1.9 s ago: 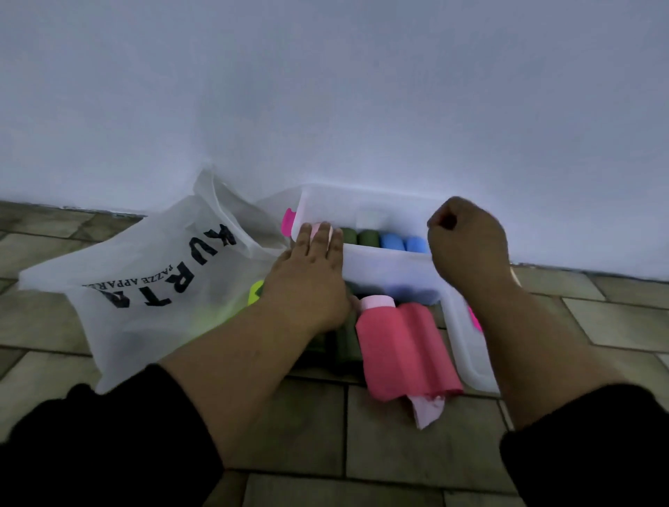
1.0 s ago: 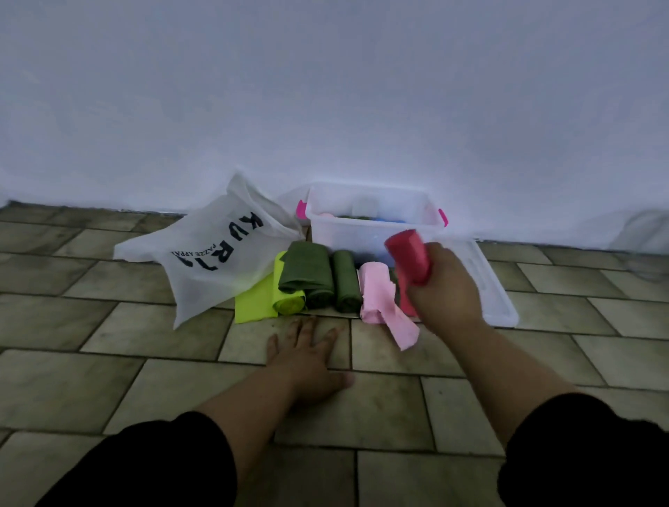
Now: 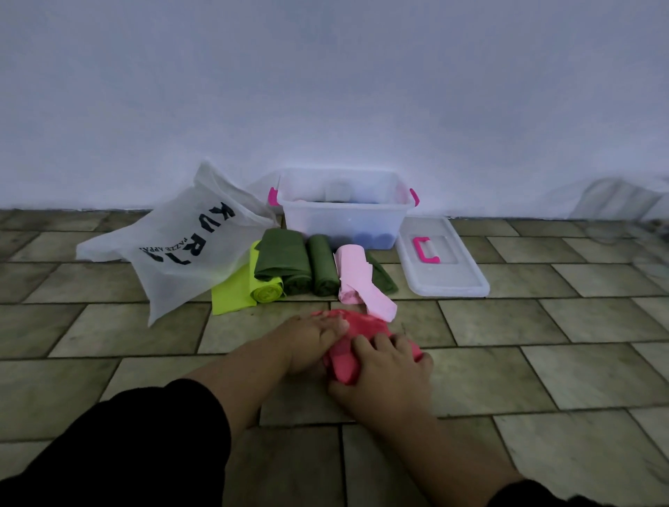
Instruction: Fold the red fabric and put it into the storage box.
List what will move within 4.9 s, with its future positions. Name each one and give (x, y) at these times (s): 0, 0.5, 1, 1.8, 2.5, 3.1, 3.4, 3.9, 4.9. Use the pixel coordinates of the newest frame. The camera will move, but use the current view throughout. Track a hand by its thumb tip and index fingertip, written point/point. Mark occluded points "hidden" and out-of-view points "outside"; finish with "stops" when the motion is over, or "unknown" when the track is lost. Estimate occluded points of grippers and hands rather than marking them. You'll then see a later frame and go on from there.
red fabric roll: (353, 346) (355, 341) (347, 361) (359, 360) (359, 359) (340, 366) (342, 340) (360, 174) (300, 197)
left hand: (343, 325)/(345, 315) (345, 326)/(346, 316) (345, 323)/(346, 308) (360, 394)/(358, 353) (343, 364)/(346, 344) (333, 329)/(303, 309) (344, 307)/(317, 280) (305, 192)/(277, 184) (305, 197)/(277, 181)
right hand: (329, 381)/(352, 347) (319, 387)/(343, 354) (357, 380)/(362, 357) (375, 364)/(361, 362) (363, 365)/(361, 342) (338, 366)/(354, 366) (341, 344)/(350, 333) (364, 171)/(367, 170) (339, 205)/(343, 207)

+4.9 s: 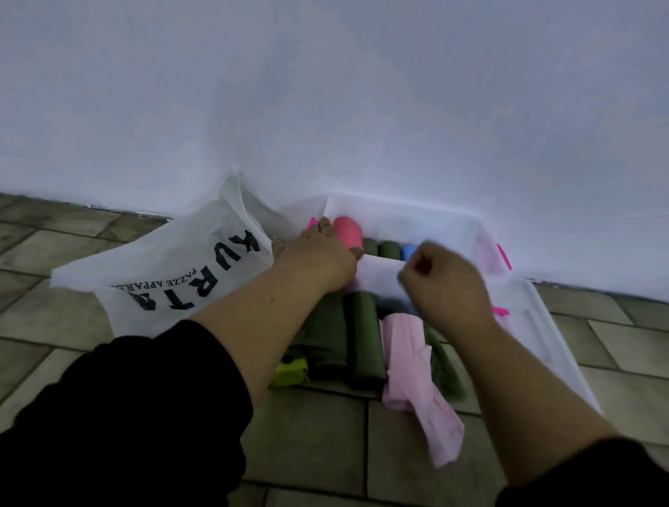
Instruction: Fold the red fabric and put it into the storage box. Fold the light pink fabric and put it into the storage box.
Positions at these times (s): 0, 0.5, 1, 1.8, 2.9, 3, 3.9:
light pink fabric roll: (412, 375) (428, 405) outside (380, 481) (388, 494) (389, 496) (403, 504)
left hand: (356, 244)/(322, 213) (346, 496)/(347, 420) (337, 471)/(340, 399) (347, 436)/(322, 381) (401, 477)/(392, 425) (404, 480)/(393, 425) outside/(398, 474)
right hand: (404, 267)/(409, 271) (426, 411)/(434, 362) (470, 502)/(470, 458) outside/(432, 480) outside outside outside/(425, 498)

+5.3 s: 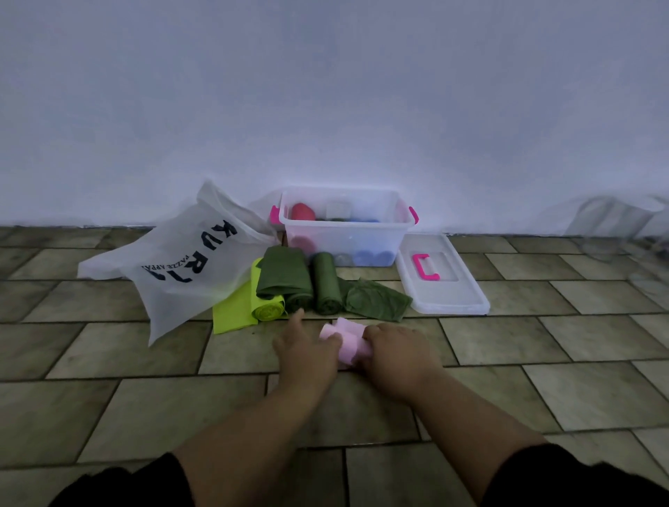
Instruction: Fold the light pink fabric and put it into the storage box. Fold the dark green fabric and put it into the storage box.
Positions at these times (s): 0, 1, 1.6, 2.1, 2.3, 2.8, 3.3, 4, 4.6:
light pink fabric roll: (347, 341) (371, 243) (320, 219) (328, 216) stops
dark green fabric roll: (327, 283) (327, 283) (327, 283) (327, 283) (324, 274) (346, 331) (371, 325) (362, 333) (360, 313)
left hand: (333, 333)/(303, 309) (330, 230)/(304, 202) (315, 219)/(284, 198) (317, 216)/(286, 196) (310, 220)/(291, 198) (369, 309)/(365, 318) (358, 345)/(368, 323) (365, 382)/(364, 339) (364, 326)/(366, 323)
right hand: (355, 352)/(366, 340) (374, 249)/(375, 234) (332, 225)/(336, 227) (325, 202)/(329, 203) (316, 287)/(329, 274) (350, 353)/(337, 317) (368, 373)/(357, 348) (359, 306)/(343, 305) (369, 351)/(364, 329)

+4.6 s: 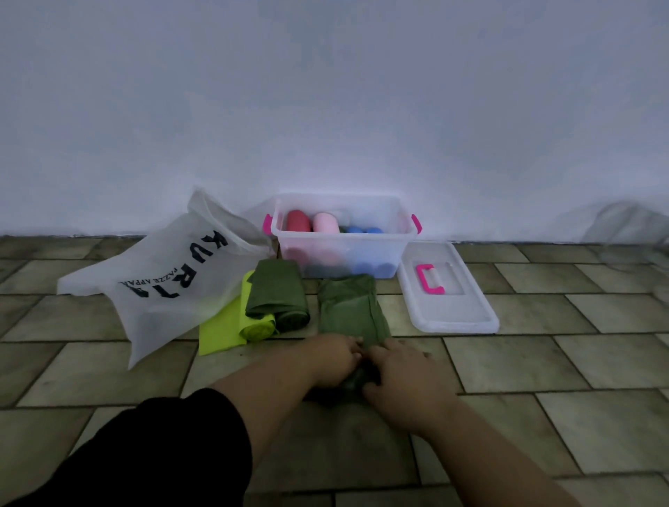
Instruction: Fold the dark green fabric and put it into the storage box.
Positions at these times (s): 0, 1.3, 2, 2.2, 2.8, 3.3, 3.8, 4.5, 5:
dark green fabric roll: (355, 335) (355, 342) (355, 353) (357, 352) (358, 357) (352, 361) (347, 374) (368, 195) (344, 229)
left hand: (360, 349)/(364, 343) (359, 388)/(360, 344) (348, 367)/(347, 349) (354, 380)/(353, 335) (349, 380)/(348, 344) (341, 355)/(334, 328) (352, 344)/(332, 334) (318, 226)/(293, 203) (315, 227)/(292, 206)
right hand: (364, 379)/(360, 352) (371, 358)/(372, 343) (374, 387)/(368, 345) (377, 381)/(371, 348) (375, 368)/(378, 346) (365, 378)/(368, 341) (351, 394)/(358, 392) (369, 197)/(381, 193) (346, 240)/(360, 229)

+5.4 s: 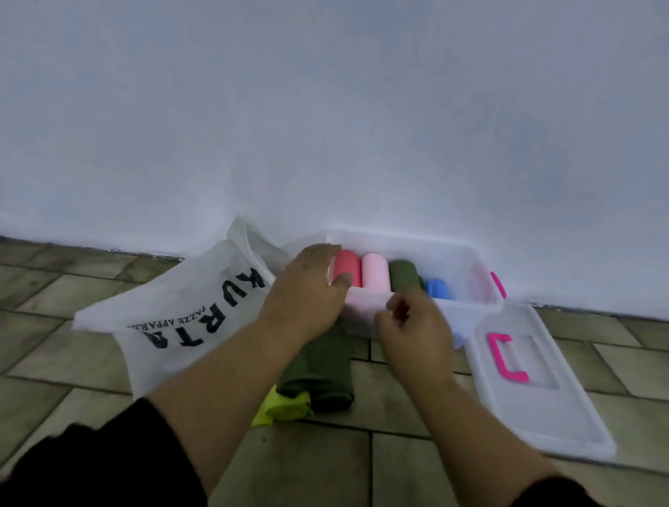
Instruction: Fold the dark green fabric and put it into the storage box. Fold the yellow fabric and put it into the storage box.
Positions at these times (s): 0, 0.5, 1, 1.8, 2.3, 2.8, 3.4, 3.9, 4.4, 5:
dark green fabric roll: (319, 368) (387, 420) (418, 444) (403, 482) (394, 497) (408, 497) (415, 492) (401, 449) (411, 479) (440, 267)
left hand: (349, 269)/(341, 241) (389, 399)/(378, 389) (389, 349)/(389, 343) (424, 412)/(409, 426) (422, 420)/(416, 440) (405, 506)/(410, 449) (404, 506)/(396, 449) (394, 447)/(345, 391) (407, 425)/(369, 388) (405, 309)/(377, 266)
right hand: (377, 307)/(387, 309) (384, 414)/(397, 423) (426, 483)/(424, 442) outside/(394, 438) outside/(407, 454) outside/(392, 469) (414, 461)/(420, 464) (413, 471)/(421, 454) (415, 481)/(418, 471) (449, 267)/(463, 257)

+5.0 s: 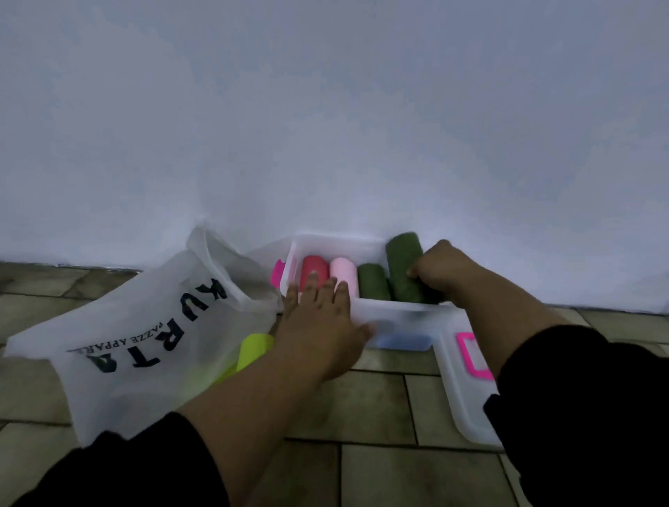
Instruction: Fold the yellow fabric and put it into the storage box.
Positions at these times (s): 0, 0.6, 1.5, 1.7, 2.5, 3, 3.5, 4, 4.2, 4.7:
yellow fabric roll: (251, 353) (251, 353) (350, 437) (339, 444) (363, 447) (340, 357) (348, 413) (340, 413) (337, 416) (348, 415)
left hand: (371, 315)/(343, 272) (356, 325)/(330, 272) outside/(358, 460) (349, 447)/(339, 439) outside/(389, 460) (361, 386)/(351, 363) (355, 423)/(346, 416) (355, 402)/(340, 424) (354, 406)/(343, 414) (333, 466)/(342, 450)
right hand: (415, 269)/(429, 259) (415, 268)/(418, 247) outside/(367, 475) outside/(359, 463) outside/(397, 460) (344, 460)/(357, 386) outside/(353, 428) outside/(319, 449) (327, 500)/(340, 431) outside/(353, 464)

